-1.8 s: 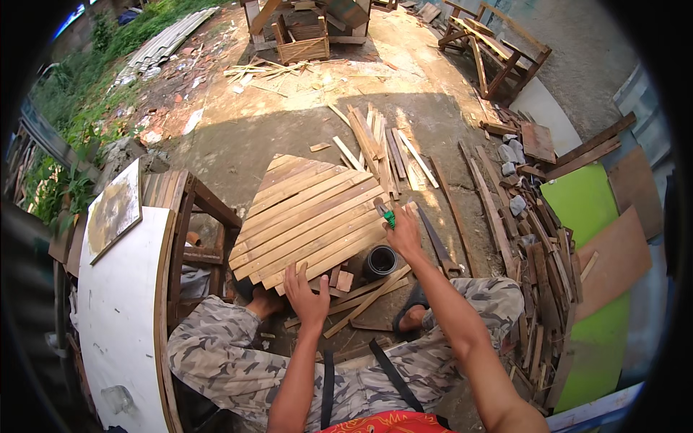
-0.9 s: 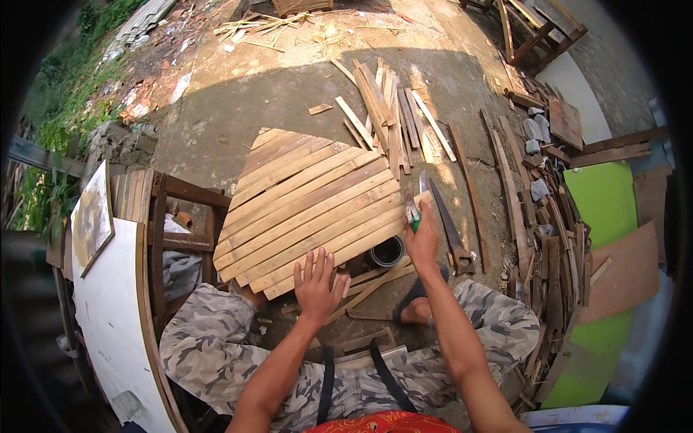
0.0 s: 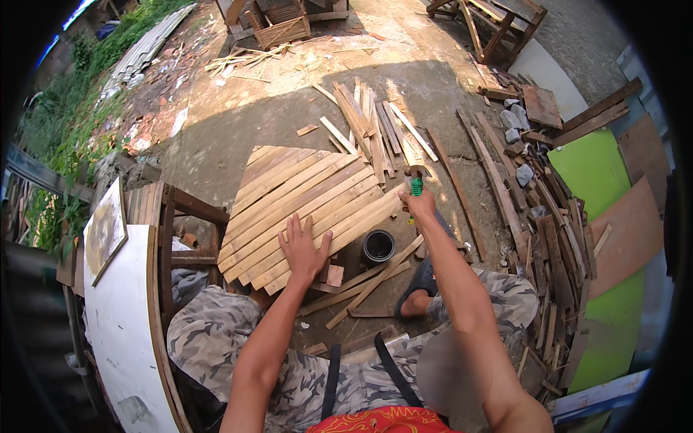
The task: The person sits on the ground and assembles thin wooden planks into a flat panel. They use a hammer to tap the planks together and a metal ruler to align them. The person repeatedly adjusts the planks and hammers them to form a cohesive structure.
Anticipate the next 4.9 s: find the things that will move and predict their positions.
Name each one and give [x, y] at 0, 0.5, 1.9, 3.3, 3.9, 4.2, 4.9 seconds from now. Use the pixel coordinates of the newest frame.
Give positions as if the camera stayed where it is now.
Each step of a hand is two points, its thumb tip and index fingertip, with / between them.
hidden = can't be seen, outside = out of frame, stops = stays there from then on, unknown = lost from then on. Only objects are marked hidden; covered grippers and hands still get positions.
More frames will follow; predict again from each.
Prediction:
claw hammer with green handle: [416, 187] [420, 208] [418, 201] [432, 203] [451, 245] [455, 261] [451, 265]
left hand: [329, 234]/[306, 218] [334, 238]/[308, 219] [327, 231]/[308, 215] [335, 248]/[334, 240] [356, 265]/[354, 265] [356, 264]/[353, 261] [370, 257]/[366, 254]
right hand: [399, 190]/[407, 192] [403, 200]/[413, 201] [398, 191]/[405, 193] [418, 213]/[425, 216] [464, 256]/[464, 250] [465, 270]/[468, 262] [449, 270]/[463, 270]

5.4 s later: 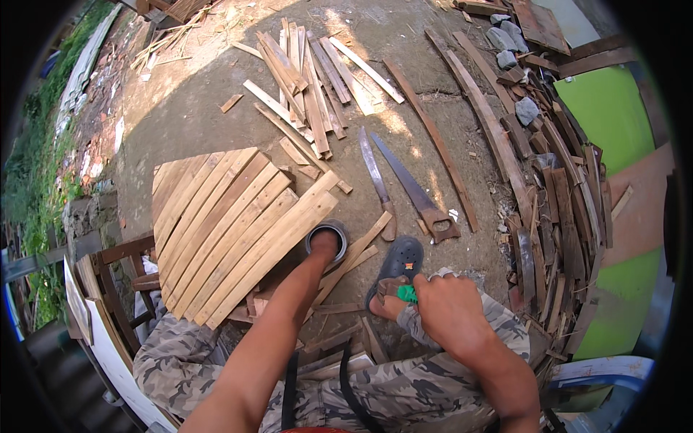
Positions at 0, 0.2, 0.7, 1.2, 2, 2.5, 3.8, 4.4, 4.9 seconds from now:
claw hammer with green handle: [406, 292] [403, 294] [399, 281] [395, 293] [399, 304] [394, 299] [391, 297] [395, 295] [398, 303]
left hand: [337, 233]/[335, 227] [334, 238]/[332, 237] [319, 239]/[320, 239] [329, 233]/[324, 232] [335, 231]/[331, 227] [335, 231]/[333, 225] [326, 246]/[326, 245] [321, 245]/[322, 244] [312, 237]/[313, 236]
right hand: [400, 304]/[427, 297] [404, 305]/[422, 298] [419, 295]/[420, 286] [396, 302]/[413, 293] [400, 310]/[419, 304] [378, 313]/[414, 301] [410, 307]/[410, 297] [410, 306]/[415, 298] [393, 312]/[418, 304]

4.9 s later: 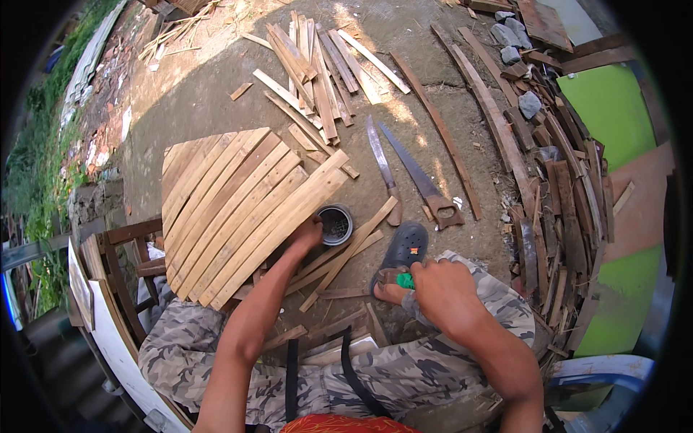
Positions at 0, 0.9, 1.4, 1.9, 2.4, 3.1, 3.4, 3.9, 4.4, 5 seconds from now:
claw hammer with green handle: [404, 280] [409, 291] [406, 289] [407, 287] [402, 285] [397, 279] [398, 279] [401, 271] [362, 203] [390, 147]
long thin wooden plank: [277, 237] [277, 237] [277, 237] [277, 237] [277, 237] [277, 237] [277, 237] [277, 237] [265, 246] [279, 236]
small metal nail: hidden hidden hidden hidden hidden hidden hidden [339, 256] [244, 238] [248, 241]
left hand: [319, 222]/[319, 221] [327, 237]/[324, 232] [338, 223]/[335, 221] [337, 224]/[334, 223] [325, 237]/[322, 233] [325, 230]/[320, 228] [328, 229]/[322, 228] [339, 259]/[338, 251] [246, 243]/[244, 238] [254, 244]/[252, 240]
right hand: [399, 289]/[424, 283] [421, 302]/[429, 288] [425, 294]/[424, 286] [428, 293]/[426, 285] [419, 293]/[422, 282] [393, 289]/[416, 279] [394, 287]/[416, 279] [414, 284]/[420, 267] [353, 222]/[375, 214] [361, 157]/[375, 152]

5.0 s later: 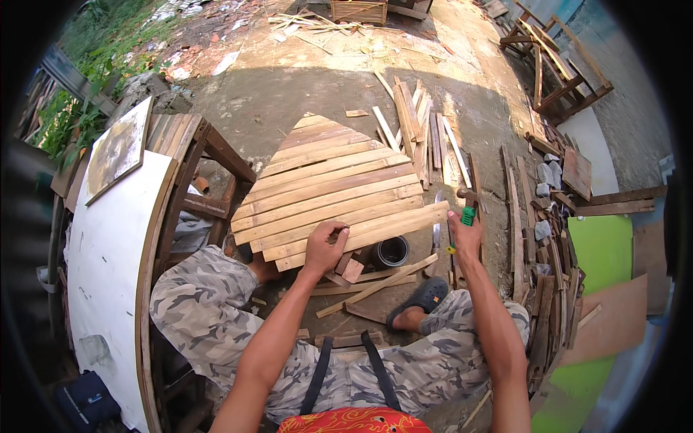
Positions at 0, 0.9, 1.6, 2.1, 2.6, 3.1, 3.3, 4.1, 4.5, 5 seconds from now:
claw hammer with green handle: [468, 215] [452, 215] [443, 217] [441, 217] [443, 215] [444, 215] [446, 215] [447, 214] [448, 210] [403, 252]
small metal nail: [342, 227] [353, 231] [355, 235] [351, 233] [353, 232] [356, 234] stops
left hand: [347, 232]/[345, 229] [355, 235]/[354, 231] [354, 240]/[354, 237] [350, 237]/[349, 234] [351, 236]/[351, 233] [354, 237]/[354, 234] [356, 238]/[356, 234] stops
right hand: [449, 213]/[454, 215] [438, 216]/[445, 210] [433, 215]/[442, 211] [431, 213]/[440, 216] [432, 213]/[442, 216] [434, 213]/[444, 209] [434, 213]/[444, 209] [437, 214]/[446, 213] [437, 213]/[446, 211] [387, 252]/[400, 248]

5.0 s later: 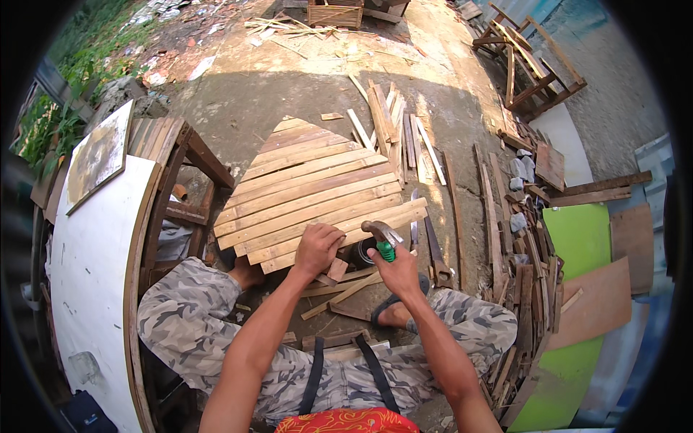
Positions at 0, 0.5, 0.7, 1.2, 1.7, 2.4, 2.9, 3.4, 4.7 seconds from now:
claw hammer with green handle: [386, 249] [369, 248] [361, 251] [363, 252] [368, 251] [386, 232] [401, 225] [401, 228] [427, 223]
left hand: [341, 240]/[342, 236] [342, 241]/[342, 236] [340, 242]/[340, 237] [340, 241]/[340, 237] [339, 242]/[339, 238] [333, 236]/[335, 230] [324, 215]/[310, 200] [326, 244]/[303, 212] unknown
right hand: [370, 250]/[382, 246] [359, 250]/[369, 249] [356, 253]/[365, 250] [358, 252]/[366, 249] [356, 254]/[364, 248] [377, 233]/[386, 226] [395, 232]/[411, 210] [397, 233]/[411, 210] [417, 209]/[423, 212]

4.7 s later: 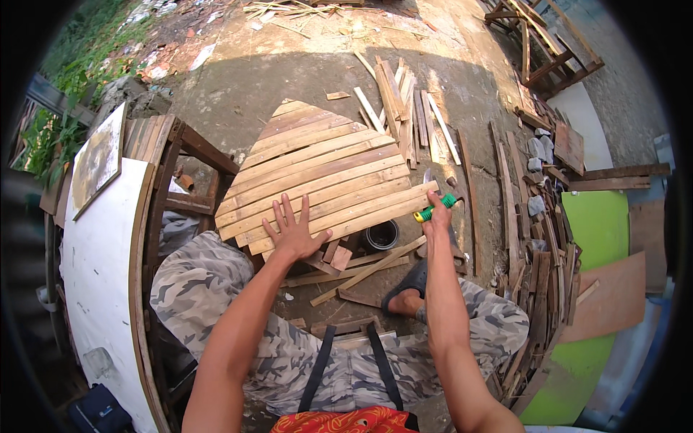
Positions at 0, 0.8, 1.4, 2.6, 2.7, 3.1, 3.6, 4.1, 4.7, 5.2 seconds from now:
claw hammer with green handle: [440, 206] [442, 205] [408, 201] [427, 219] [418, 237] [392, 266] [393, 262] [345, 236] [308, 231] [302, 229]
slatted wooden panel: [313, 173] [313, 173] [313, 173] [314, 164] [316, 169] [303, 182] stops
long thin wooden plank: [350, 227] [349, 225] [350, 226] [315, 211] [307, 214] [285, 225] [285, 229] [284, 227] [286, 221] [286, 222]
right hand: [429, 191]/[436, 194] [431, 189]/[434, 193] [401, 202]/[414, 194] [407, 223]/[414, 222] [399, 237]/[407, 237] [375, 271]/[381, 271] [376, 264]/[381, 265] [330, 241]/[342, 236] [295, 236]/[305, 228] [299, 239]/[306, 229]

